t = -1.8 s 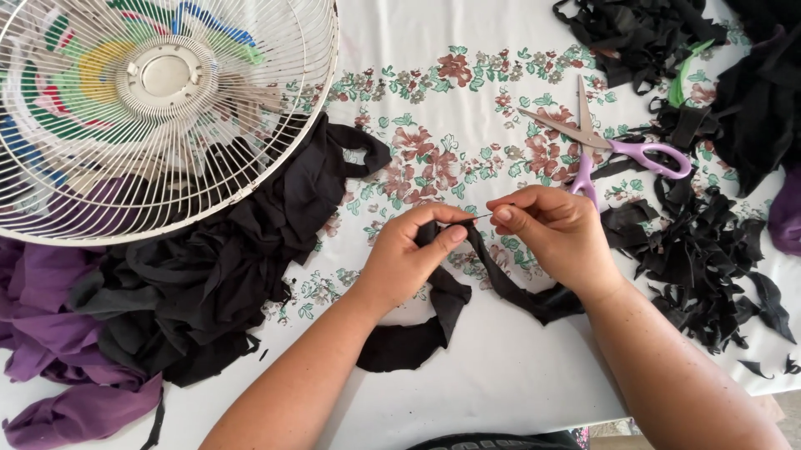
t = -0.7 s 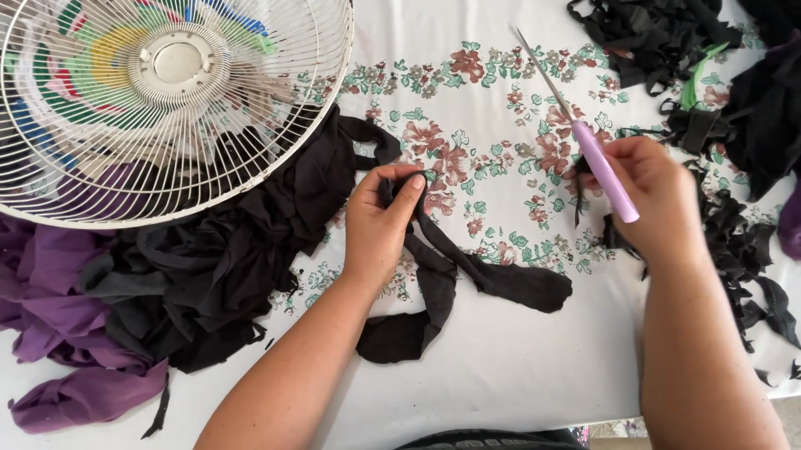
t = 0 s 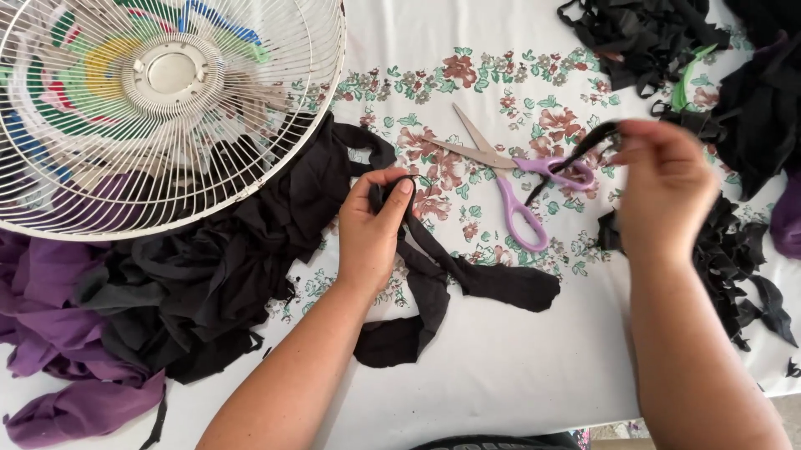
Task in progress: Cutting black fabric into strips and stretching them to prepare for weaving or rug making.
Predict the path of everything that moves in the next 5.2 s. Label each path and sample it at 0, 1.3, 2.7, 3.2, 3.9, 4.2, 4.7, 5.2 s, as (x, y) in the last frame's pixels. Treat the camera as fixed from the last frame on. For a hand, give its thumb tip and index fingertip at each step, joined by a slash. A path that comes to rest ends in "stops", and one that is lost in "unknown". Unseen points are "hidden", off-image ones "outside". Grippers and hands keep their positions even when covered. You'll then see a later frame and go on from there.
purple-handled scissors: (506, 167) (501, 174) (473, 215) (515, 178) (578, 162) stops
short black fabric strip: (403, 188) (403, 175) (401, 201) (423, 192) (475, 206) (514, 238) (474, 193) (471, 186)
thin black thread offcut: hidden hidden (430, 186) (469, 359) stops
left hand: (408, 184)/(409, 179) (394, 171)/(401, 163) (417, 186)/(418, 190) (417, 189)/(422, 181) (446, 210)/(463, 194) (462, 277)/(473, 282) (417, 203)/(433, 210) (332, 150)/(345, 175)
right hand: (637, 138)/(629, 129) (541, 212)/(546, 194) (493, 253)/(527, 232) (517, 215)/(541, 210) (478, 249)/(477, 212) (648, 142)/(643, 183) (536, 203)/(541, 215) (725, 133)/(699, 186)

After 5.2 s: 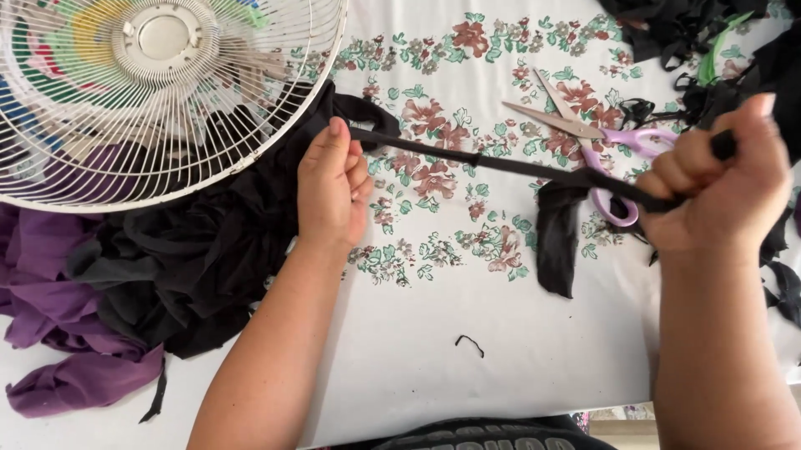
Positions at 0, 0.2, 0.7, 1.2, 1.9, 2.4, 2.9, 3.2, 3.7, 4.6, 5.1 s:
short black fabric strip: (482, 160) (501, 171) (490, 213) (508, 184) (396, 263) (396, 263) (396, 263) (396, 263) (396, 263) (396, 253) hidden
wide black fabric strip: hidden hidden hidden hidden (399, 182) (465, 134) (483, 182) (492, 168) (497, 151) (387, 180) hidden
left hand: (333, 122)/(347, 150) (367, 138)/(377, 163) (424, 170)/(431, 160) (407, 200)/(410, 189) (388, 206)/(378, 189) (421, 214)/(406, 192) (408, 224)/(374, 221) (382, 190)/(361, 200) (388, 211)/(366, 209) (481, 308)/(489, 301) (388, 212)/(371, 174)
right hand: (763, 107)/(728, 166) (692, 106)/(689, 140) (519, 216)/(530, 205) (519, 193)/(534, 159) (412, 218)/(439, 165) (513, 113)/(498, 135) (636, 41)/(623, 110) (612, 44)/(611, 81) (635, 59)/(613, 97) (421, 186)/(405, 160) (333, 141)/(298, 129)

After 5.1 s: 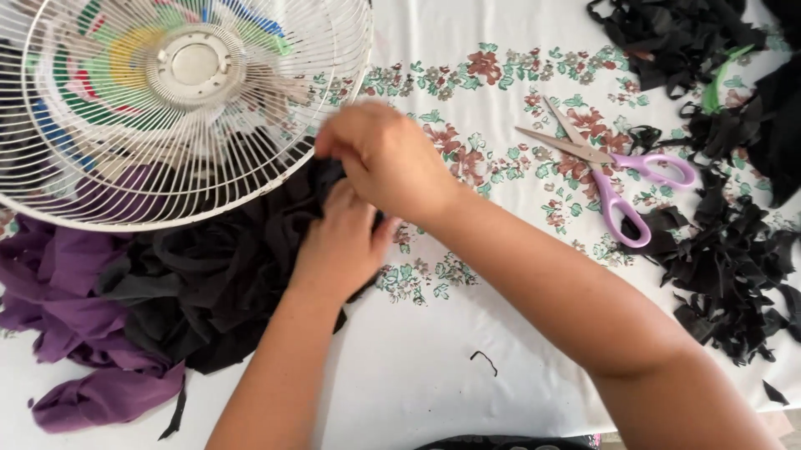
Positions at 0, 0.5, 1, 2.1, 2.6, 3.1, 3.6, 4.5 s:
purple-handled scissors: (603, 162) (603, 162) (603, 162) (742, 224) (737, 218) (726, 203) stops
white wire fan grille: (195, 65) (232, 68) (467, 42) (470, 66) (444, 44) (436, 45) (432, 50) (431, 51)
small bundle of black fabric strips: (672, 37) (672, 37) (672, 37) (672, 37) (674, 19) (549, 161) (490, 253) (490, 253)
left hand: (403, 227)/(387, 190) (399, 214)/(384, 175) (343, 172)/(304, 135) (411, 209)/(444, 187) (402, 209)/(442, 181) (406, 210)/(435, 178) (408, 213)/(435, 177) (464, 262)/(450, 234)
right hand: (354, 159)/(322, 147) (381, 98)/(372, 102) (633, 117)/(595, 108) (711, 182)/(729, 156) (621, 38)/outside (494, 257)/(500, 188) (652, 167)/(653, 159) (539, 230)/(538, 224)

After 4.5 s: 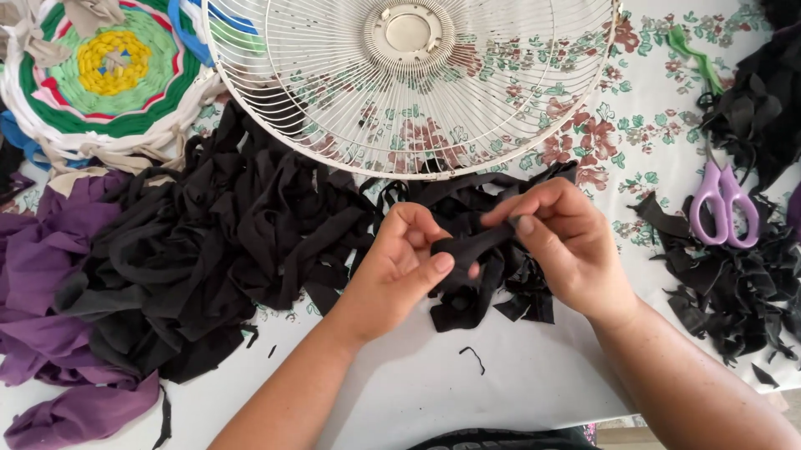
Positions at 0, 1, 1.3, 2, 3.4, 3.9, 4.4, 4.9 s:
long black fabric strip: (478, 241) (541, 224) (493, 211) (498, 232) (485, 200) (443, 244) (533, 161) (542, 190)
left hand: (449, 257)/(434, 228) (429, 289)/(443, 278) (362, 227)/(361, 243) (414, 263)/(405, 263) (353, 225)/(358, 211) (432, 249)/(444, 235) (327, 181)/(332, 173) (280, 173)/(309, 185)
right hand: (525, 220)/(523, 213) (687, 134)/(660, 182) (722, 107)/(700, 166) (682, 133)/(667, 189) (697, 138)/(694, 185) (475, 258)/(484, 200) (780, 137)/(738, 156) (710, 144)/(735, 129)

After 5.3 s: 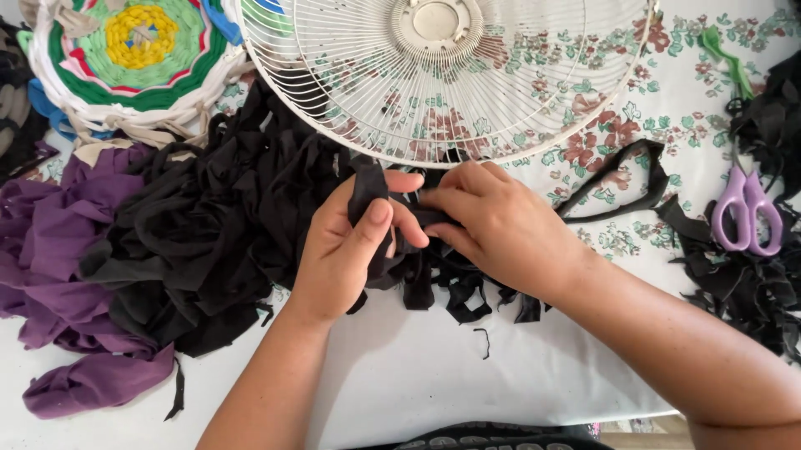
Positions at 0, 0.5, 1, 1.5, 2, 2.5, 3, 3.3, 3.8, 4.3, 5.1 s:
long black fabric strip: (419, 212) (526, 117) (508, 208) (483, 149) (452, 165) (515, 232) (540, 207) (489, 219) (501, 172) (507, 171) (507, 193)
left hand: (382, 206)/(411, 187) (357, 176)/(293, 119) (406, 214)/(335, 112) (346, 188)/(376, 180) (252, 141)/(262, 137) (488, 257)/(483, 254) (358, 180)/(383, 200) (433, 230)/(460, 241) (353, 174)/(372, 210) (328, 162)/(349, 174) (409, 196)/(418, 221)
right hand: (438, 229)/(427, 202) outside (667, 89)/(784, 74) (621, 124)/(594, 116) (635, 122)/(623, 125) (583, 170)/(561, 171) (779, 118)/(773, 105) (538, 195)/(537, 166) (729, 102)/(708, 169) (715, 85)/(719, 114) (696, 96)/(684, 157)

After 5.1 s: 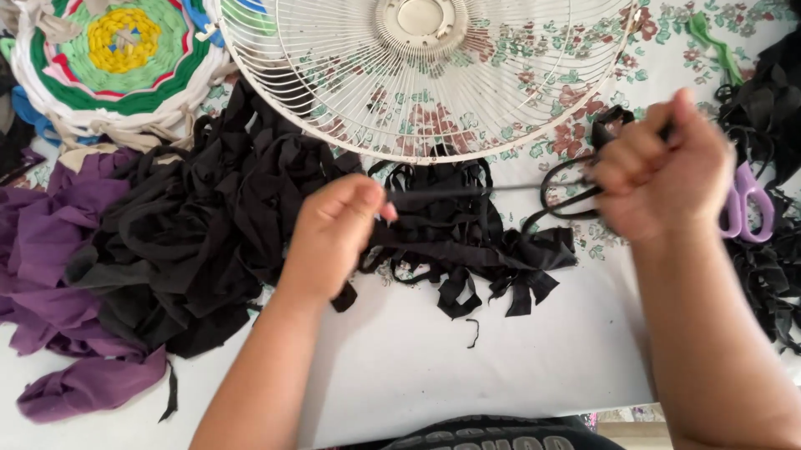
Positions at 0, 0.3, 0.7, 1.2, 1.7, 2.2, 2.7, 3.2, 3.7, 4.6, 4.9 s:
long black fabric strip: (494, 190) (500, 202) (515, 191) (493, 177) (493, 211) (502, 182) (487, 220) (480, 217) (457, 173) (403, 184) (403, 183)
left hand: (396, 197)/(406, 220) (398, 195)/(415, 209) (435, 233)/(447, 234) (340, 170)/(355, 204) (438, 235)/(446, 239) (381, 187)/(390, 219) (445, 244)/(469, 222) (393, 203)/(392, 234) (329, 174)/(352, 153) (303, 169)/(322, 125) (303, 172)/(326, 125)
right hand: (682, 87)/(671, 149) (623, 115)/(620, 126) (626, 119)/(615, 162) (731, 79)/(714, 141) (561, 199)/(545, 213) (767, 69)/(717, 141) (529, 245)/(520, 238) (602, 138)/(603, 192) (584, 124)/(593, 116) (510, 261)/(497, 230) (515, 258)/(502, 233)

